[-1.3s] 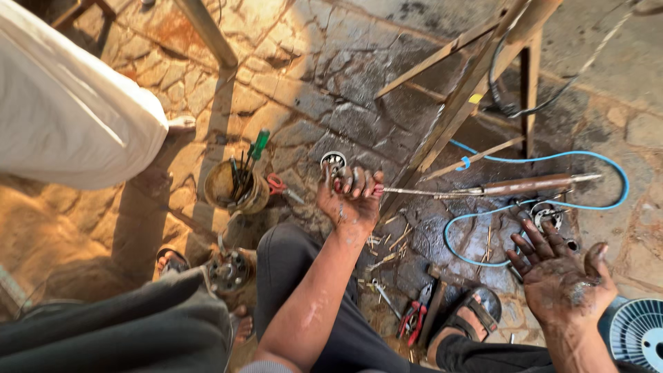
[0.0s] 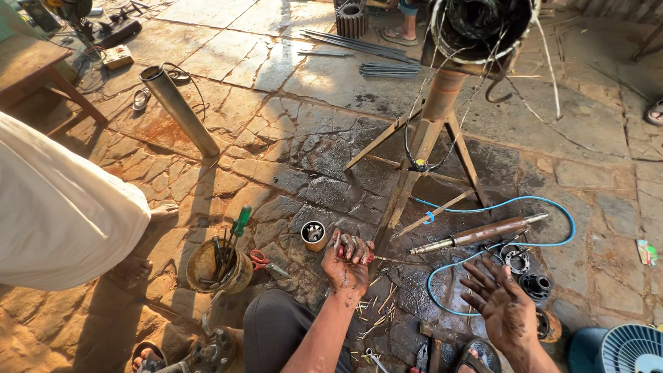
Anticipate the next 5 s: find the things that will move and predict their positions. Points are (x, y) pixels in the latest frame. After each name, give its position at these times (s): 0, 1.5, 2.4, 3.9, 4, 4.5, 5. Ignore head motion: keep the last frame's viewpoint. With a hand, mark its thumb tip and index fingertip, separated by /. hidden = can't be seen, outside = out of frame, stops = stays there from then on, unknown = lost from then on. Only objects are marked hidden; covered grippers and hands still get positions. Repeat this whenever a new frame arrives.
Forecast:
long red-handled screwdriver: (373, 257) (423, 277) (408, 270) (404, 276) (400, 268) (411, 276) (405, 267)
left hand: (332, 233)/(341, 255) (423, 272)/(431, 274) (412, 271)/(415, 247) (398, 277)/(397, 263) (403, 279)/(399, 263) (405, 273)/(417, 271) (404, 268)/(413, 258)
right hand: (510, 265)/(481, 257) (459, 297)/(447, 246) (497, 293)/(486, 248) (479, 289)/(467, 240) (475, 282)/(460, 236) (453, 283)/(435, 237) (438, 274)/(422, 230)

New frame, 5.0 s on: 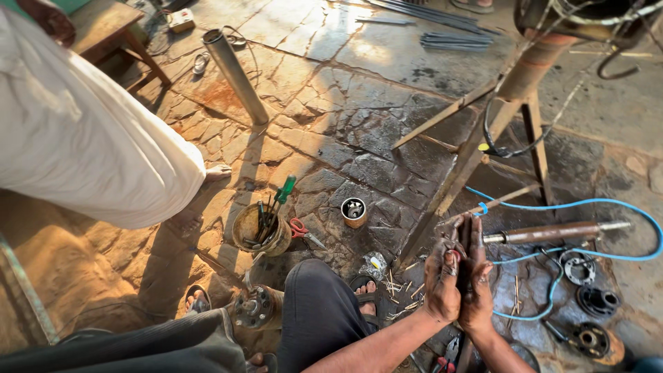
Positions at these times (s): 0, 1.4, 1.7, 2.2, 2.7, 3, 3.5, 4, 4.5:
long red-handled screwdriver: (452, 257) (453, 258) (436, 249) (374, 239) (379, 250) (386, 238) (386, 233) (362, 229) (356, 228)
left hand: (451, 258)/(461, 250) (447, 260)/(463, 254) (446, 243)/(448, 248) (383, 225)/(386, 234) (341, 218)/(348, 225) (320, 210)/(336, 224) (317, 209)/(332, 227) (315, 212)/(329, 222) (316, 216)/(323, 220)
right hand: (490, 270)/(477, 222) (496, 271)/(483, 217) (543, 287)/(549, 246) (587, 302)/(619, 277) (490, 299)/(518, 267) (464, 302)/(487, 261) (481, 285)/(512, 267) (465, 248)/(478, 228) (471, 200)/(482, 187)

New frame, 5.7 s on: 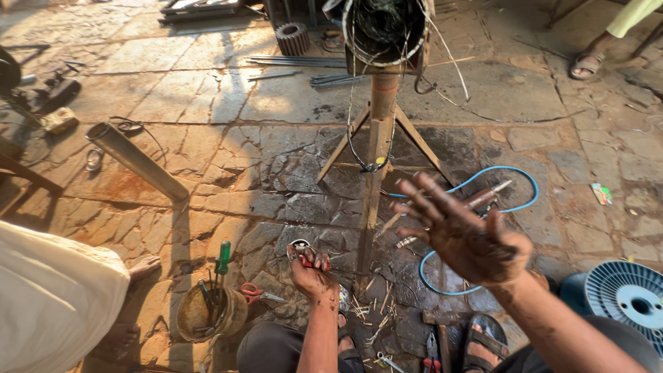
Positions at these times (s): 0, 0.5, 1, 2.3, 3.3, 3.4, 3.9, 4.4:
long red-handled screwdriver: (315, 264) (315, 259) (327, 264) (329, 266) (338, 263) (339, 262) stops
left hand: (287, 251)/(303, 261) (297, 251)/(307, 258) (314, 255)/(320, 256) (314, 251)/(327, 260) (325, 249)/(335, 257) (328, 250)/(336, 255) (327, 251)/(334, 255) (337, 246)/(344, 262)
right hand: (497, 212)/(418, 179) (424, 263)/(410, 270) (414, 324)/(403, 305) (405, 292)/(399, 269) (419, 268)/(434, 237) (417, 279)/(422, 260) (409, 315)/(401, 290) (412, 317)/(403, 295)

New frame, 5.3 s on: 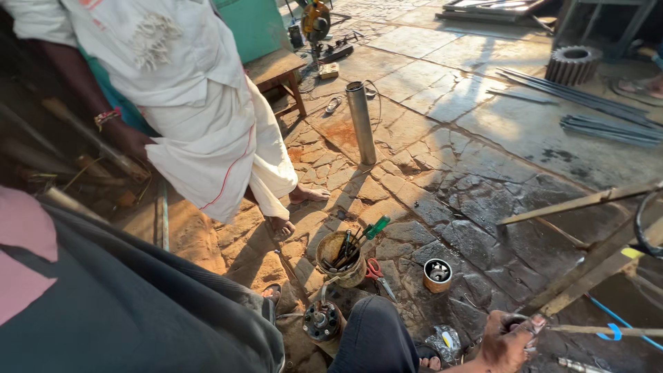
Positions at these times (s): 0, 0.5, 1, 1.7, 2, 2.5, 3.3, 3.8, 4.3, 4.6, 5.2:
long red-handled screwdriver: (515, 327) (516, 320) (513, 314) (531, 350) (543, 371) outside (489, 317) outside outside outside outside
left hand: (547, 320)/(537, 323) (564, 329)/(554, 329) (540, 317)/(530, 314) (567, 351)/(558, 356) outside/(573, 348) outside/(568, 323) (507, 324)/(486, 269) outside/(590, 331) outside/(584, 336) outside/(585, 331) outside/(583, 327)

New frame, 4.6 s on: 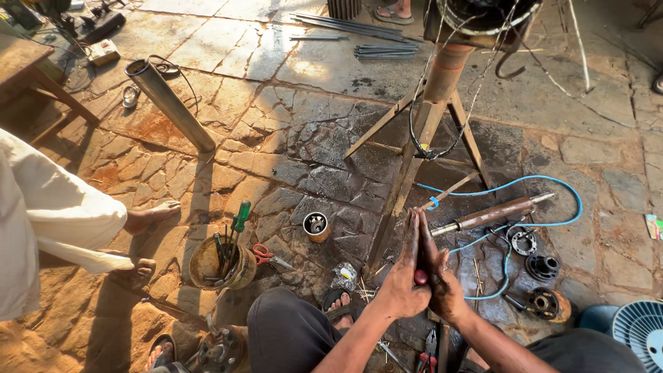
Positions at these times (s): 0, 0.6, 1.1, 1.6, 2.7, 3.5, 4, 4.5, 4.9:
long red-handled screwdriver: (421, 278) (420, 276) (417, 273) (414, 272) (392, 259) stops
left hand: (426, 282)/(410, 218) (424, 281)/(408, 216) (420, 276)/(405, 210) (414, 277)/(408, 208) (394, 261)/(377, 206) (407, 248)/(401, 273) stops
right hand: (446, 261)/(420, 221) (444, 254)/(416, 226) (448, 251)/(418, 214) (442, 264)/(418, 203) (456, 246)/(442, 199) (427, 333)/(417, 305) (434, 319)/(413, 308) (427, 340)/(417, 311) (425, 340)/(416, 314)

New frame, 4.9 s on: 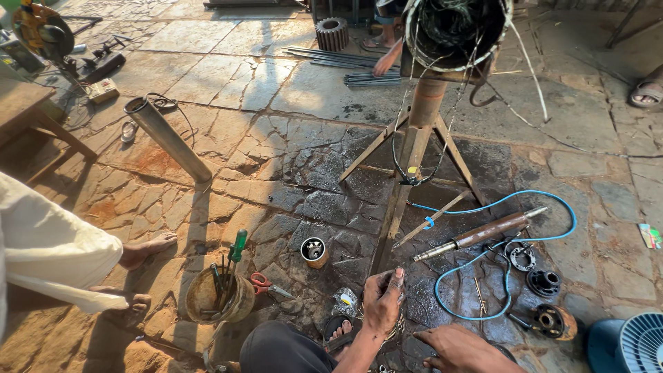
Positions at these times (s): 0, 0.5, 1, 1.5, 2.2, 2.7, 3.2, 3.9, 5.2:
right hand: (430, 367)/(419, 339) (432, 346)/(414, 337) (431, 346)/(414, 339) (432, 349)/(417, 338) (429, 348)/(416, 341) (434, 350)/(421, 346) (431, 350)/(417, 344) (427, 347)/(417, 343) (435, 349)/(417, 341)

